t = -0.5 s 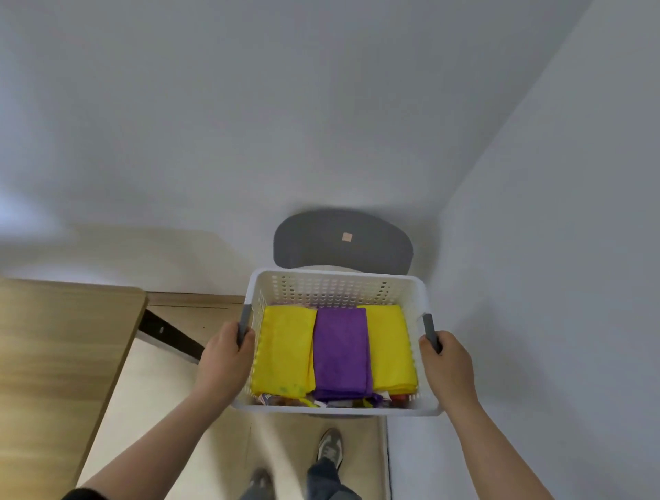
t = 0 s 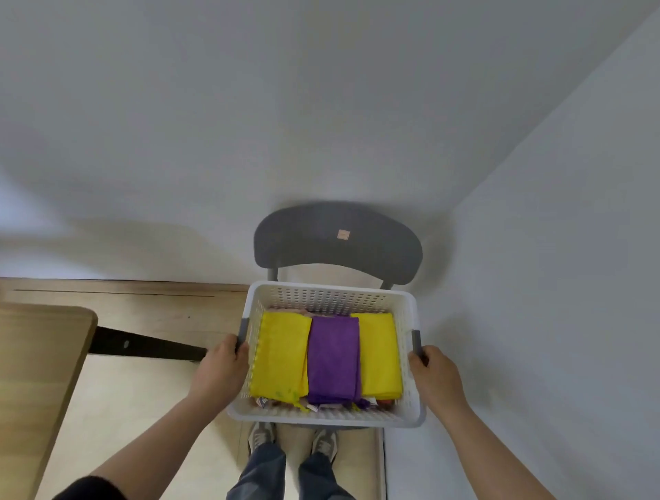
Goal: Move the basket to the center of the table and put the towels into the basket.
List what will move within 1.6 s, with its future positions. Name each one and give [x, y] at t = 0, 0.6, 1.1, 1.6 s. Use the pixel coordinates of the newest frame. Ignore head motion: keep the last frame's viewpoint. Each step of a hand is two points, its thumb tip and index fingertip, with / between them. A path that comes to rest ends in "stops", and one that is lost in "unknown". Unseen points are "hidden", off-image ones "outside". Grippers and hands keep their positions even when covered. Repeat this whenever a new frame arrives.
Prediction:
white plastic basket with folded towels: [329, 356] [325, 341] stops
left hand: [244, 341]/[246, 354] [262, 333]/[259, 337] [265, 340]/[261, 342] [266, 342]/[252, 326]
right hand: [412, 350]/[412, 361] [390, 345]/[393, 352] [389, 353]/[390, 357] [384, 354]/[394, 343]

